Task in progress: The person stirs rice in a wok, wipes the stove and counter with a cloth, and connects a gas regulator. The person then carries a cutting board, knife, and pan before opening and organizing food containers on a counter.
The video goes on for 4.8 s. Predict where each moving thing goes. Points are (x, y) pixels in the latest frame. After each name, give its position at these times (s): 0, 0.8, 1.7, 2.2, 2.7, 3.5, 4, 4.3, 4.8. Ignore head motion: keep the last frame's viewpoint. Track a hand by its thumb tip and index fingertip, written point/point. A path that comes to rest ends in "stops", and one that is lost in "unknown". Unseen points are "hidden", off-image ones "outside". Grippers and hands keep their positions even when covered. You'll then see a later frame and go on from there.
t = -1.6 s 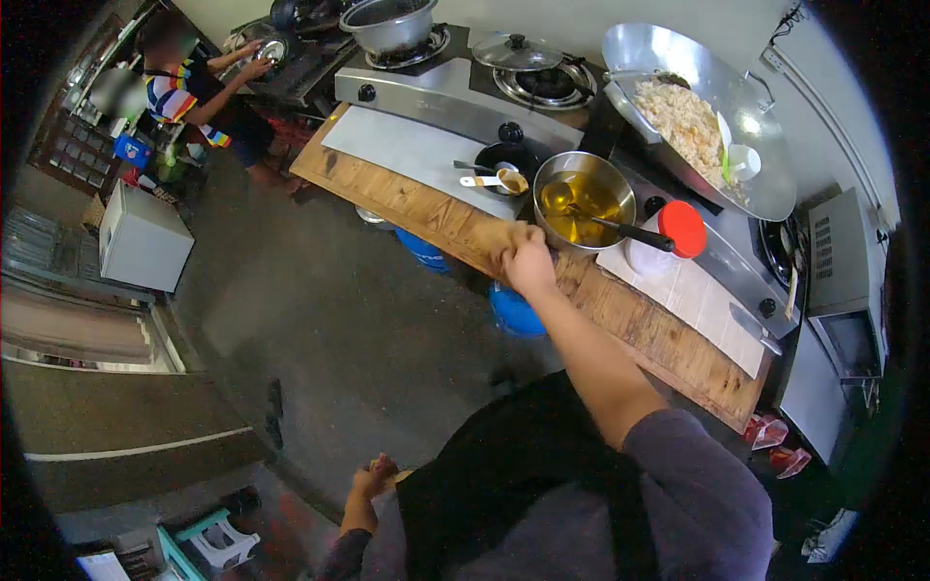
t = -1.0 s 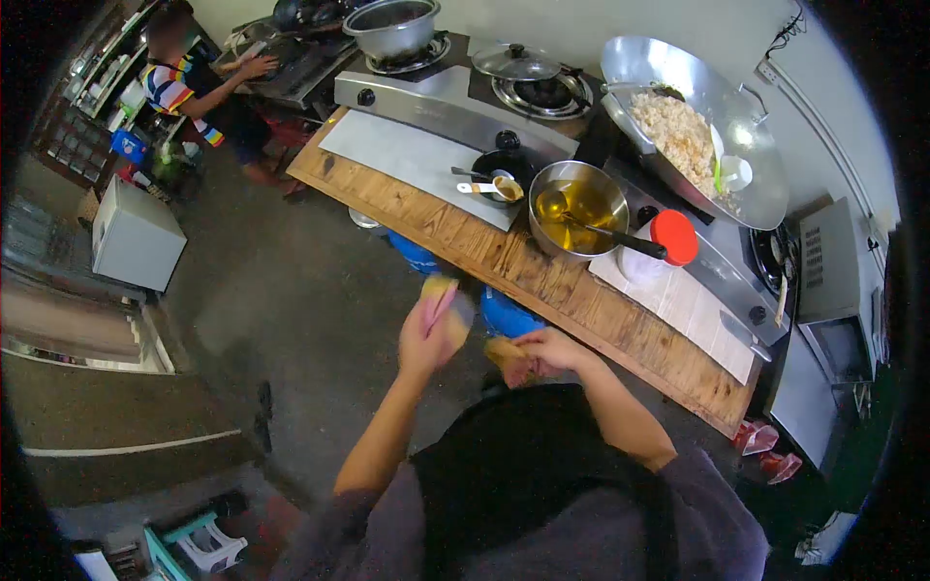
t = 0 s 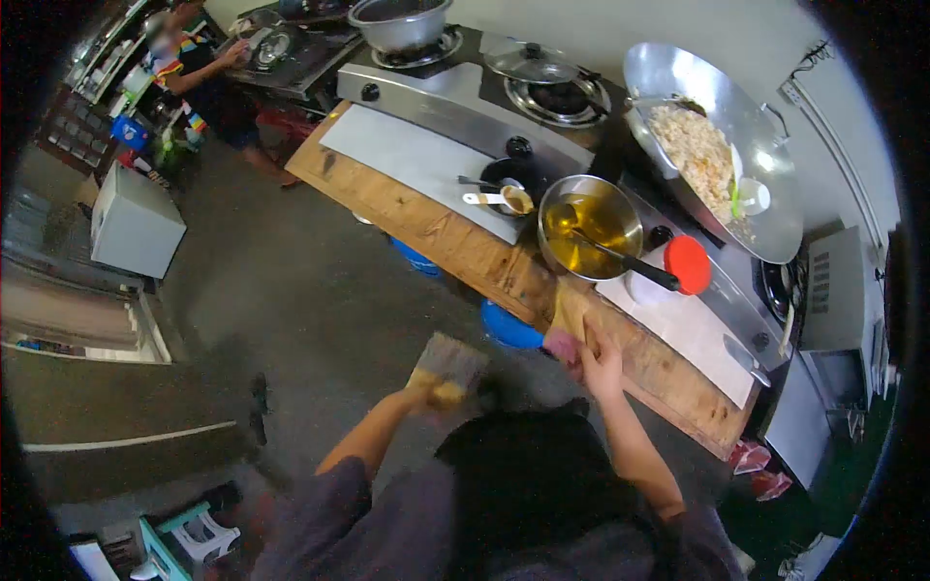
darker yellow, pink and gray striped cloth: (570, 322) (352, 257) (298, 191) (323, 100) (316, 117) (438, 82) (382, 74) (364, 75) (282, 106)
lighter yellow, pink and gray striped cloth: (446, 372) (399, 518) (365, 456) (320, 437) (231, 337) (242, 258) (232, 266) (231, 270) (226, 280)
left hand: (448, 405)/(444, 406) (391, 519)/(391, 521) (353, 456)/(348, 457) (310, 437)/(307, 441) (229, 330)/(229, 333) (231, 254)/(230, 256) (230, 266)/(230, 268) (228, 270)/(229, 271) (224, 281)/(225, 283)
right hand: (579, 348)/(586, 326) (370, 266)/(361, 267) (314, 183)/(309, 187) (318, 113)/(314, 117) (314, 132)/(315, 134) (423, 93)/(437, 81) (362, 81)/(377, 75) (343, 79)/(357, 72) (296, 103)/(292, 100)

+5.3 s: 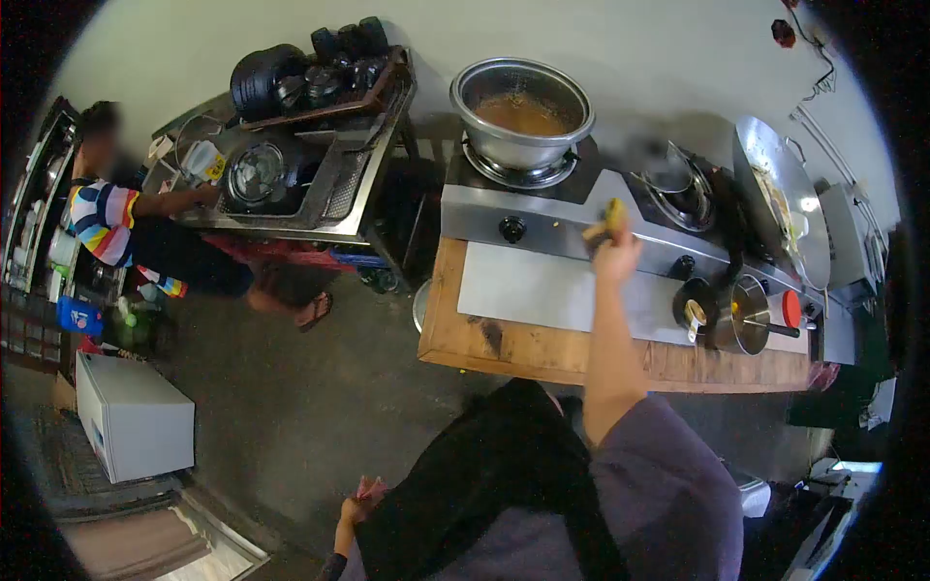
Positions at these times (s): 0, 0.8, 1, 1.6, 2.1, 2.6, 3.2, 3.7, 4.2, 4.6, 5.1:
darker yellow, pink and gray striped cloth: (606, 227) (487, 181) (448, 181) (620, 229) (499, 201) (475, 258) (439, 271) (558, 363) (700, 456) (680, 454) (540, 341)
lighter yellow, pink and gray striped cloth: (372, 494) (374, 478) (374, 474) (397, 479) (423, 473) (397, 512) (377, 476) (359, 387) (615, 379) (642, 360) (642, 360)
left hand: (373, 497)/(367, 494) (374, 486)/(367, 481) (372, 486)/(365, 481) (398, 480)/(389, 471) (412, 484)/(407, 483) (403, 508)/(393, 489) (364, 473)/(361, 473) (341, 385)/(335, 366) (609, 365)/(609, 346) (590, 389)/(586, 384) (487, 466)/(486, 452)
right hand: (613, 241)/(625, 220) (475, 199)/(484, 190) (444, 199)/(452, 186) (633, 238)/(634, 219) (503, 212)/(500, 198) (495, 263)/(481, 252) (453, 286)/(444, 277) (581, 366)/(569, 353) (701, 467)/(706, 457) (688, 465)/(688, 453) (547, 354)/(549, 334)

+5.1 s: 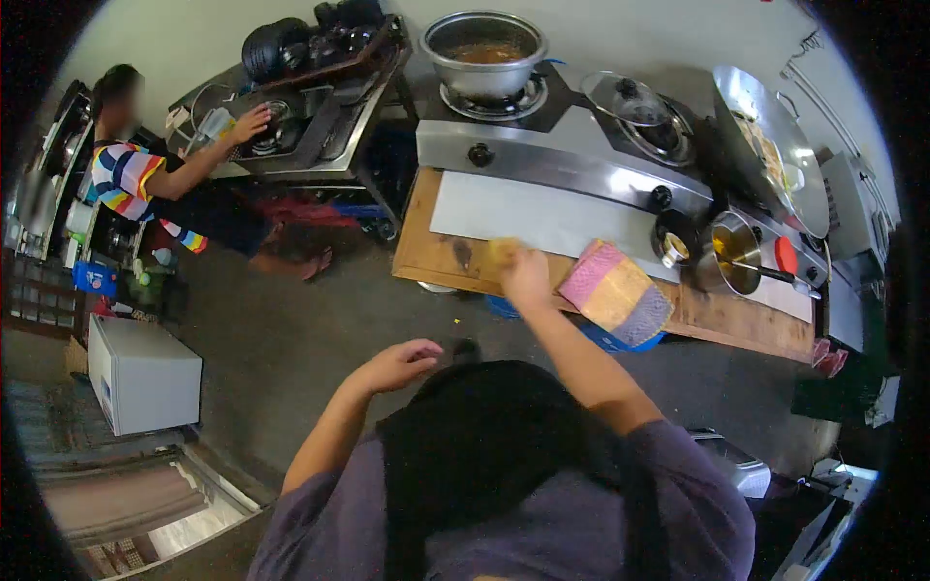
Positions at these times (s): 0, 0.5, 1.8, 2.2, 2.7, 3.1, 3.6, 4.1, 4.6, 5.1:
darker yellow, pink and gray striped cloth: (503, 254) (394, 259) (682, 424) (646, 432) (650, 429) (555, 405) (321, 288) (317, 195) hidden hidden
left hand: (436, 364)/(439, 353) (369, 268)/(369, 256) (643, 376)/(660, 355) (613, 381)/(650, 385) (610, 401)/(626, 388) (490, 392)/(497, 379) (280, 268)/(279, 266) (299, 201)/(296, 199) (337, 168)/(335, 164) (344, 172)/(342, 168)
right hand: (511, 267)/(513, 248) (410, 260)/(405, 259) (730, 439)/(734, 430) (705, 421)/(704, 417) (695, 438)/(703, 425) (619, 413)/(624, 410) (347, 255)/(352, 249) (338, 196)/(340, 200) (350, 215)/(354, 211) (342, 218)/(335, 206)

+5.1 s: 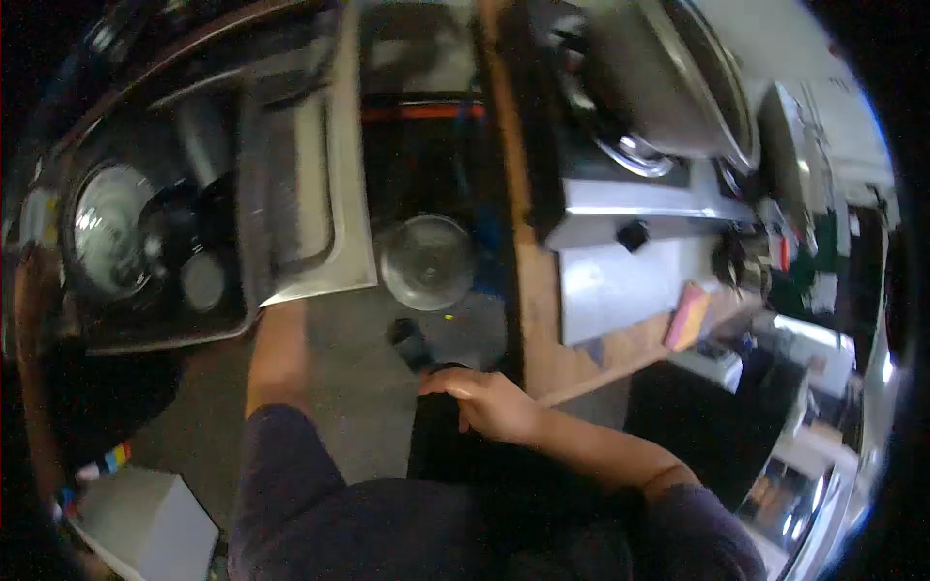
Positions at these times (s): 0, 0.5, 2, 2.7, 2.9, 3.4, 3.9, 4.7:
lighter yellow, pink and gray striped cloth: (687, 315) (687, 316) (560, 323) (580, 353) (578, 342) (588, 351) (591, 362) (750, 444)
left hand: (277, 219)/(268, 212) (339, 279)/(328, 267) (526, 408)/(526, 380) (589, 393)/(586, 383) (588, 370)/(592, 360) (617, 441)/(624, 436) (616, 452)/(620, 444) (767, 540)/(780, 542)
right hand: (461, 408)/(430, 392) (683, 336)/(702, 316) (566, 400)/(561, 373) (655, 370)/(659, 355) (650, 369)/(653, 357) (648, 381)/(648, 369) (642, 367)/(641, 355) (810, 459)/(824, 452)

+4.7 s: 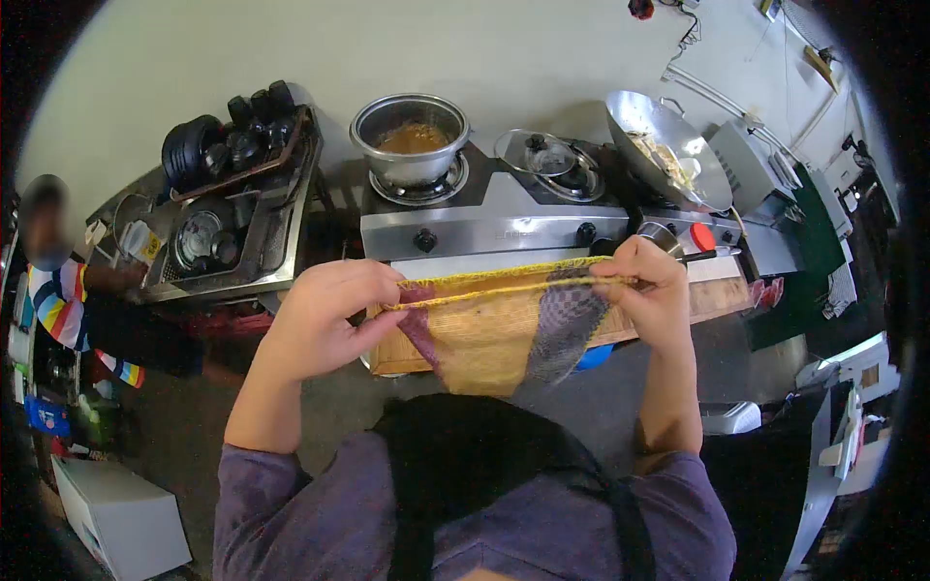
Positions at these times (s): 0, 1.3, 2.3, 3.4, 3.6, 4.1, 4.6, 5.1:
lighter yellow, pink and gray striped cloth: (497, 322) (464, 333) (459, 312) (445, 329) (445, 333) (469, 333) (472, 338) (470, 342)
left hand: (391, 315)/(390, 299) (416, 391)/(424, 382) (439, 318)/(439, 288) (419, 363)/(400, 344) (403, 370)/(397, 348) (438, 335)/(439, 330) (450, 329)/(446, 324) (445, 340)/(435, 320)
right hand: (597, 292)/(594, 259) (522, 368)/(518, 363) (484, 294)/(497, 273) (450, 377)/(437, 362) (446, 371)/(436, 360) (498, 340)/(495, 345) (505, 340)/(508, 346) (500, 349)/(512, 345)

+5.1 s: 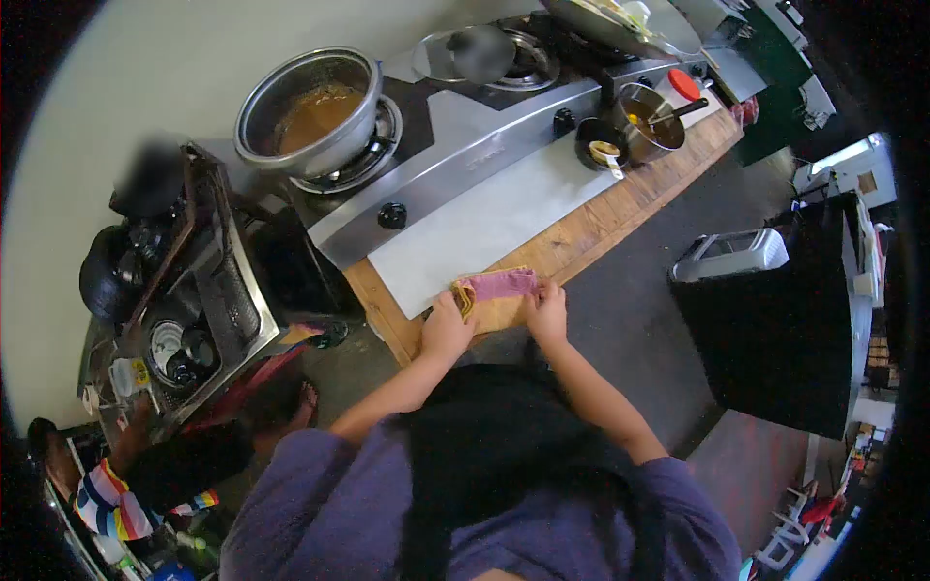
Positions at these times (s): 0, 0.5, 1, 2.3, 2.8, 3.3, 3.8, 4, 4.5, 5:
lighter yellow, pink and gray striped cloth: (496, 298) (426, 281) stops
glass pot lid with black knob: (462, 55) (462, 55) (462, 55) (421, 15) (303, 100) stops
left hand: (472, 315)/(450, 299) (407, 308)/(377, 293) (435, 282)/(430, 254) (307, 137)/(310, 134) (284, 152)/(290, 145) (306, 170)/(317, 172) (424, 291)/(408, 261) (438, 296)/(410, 259) (544, 291)/(539, 249) (735, 252)/(742, 239)
right hand: (531, 294)/(542, 283) (465, 266)/(464, 245) (480, 273)/(477, 254) outside (293, 72)/(289, 59) (310, 87)/(305, 48) (428, 297)/(416, 267) (454, 305)/(444, 277) (696, 357)/(694, 348) (764, 323)/(759, 320)

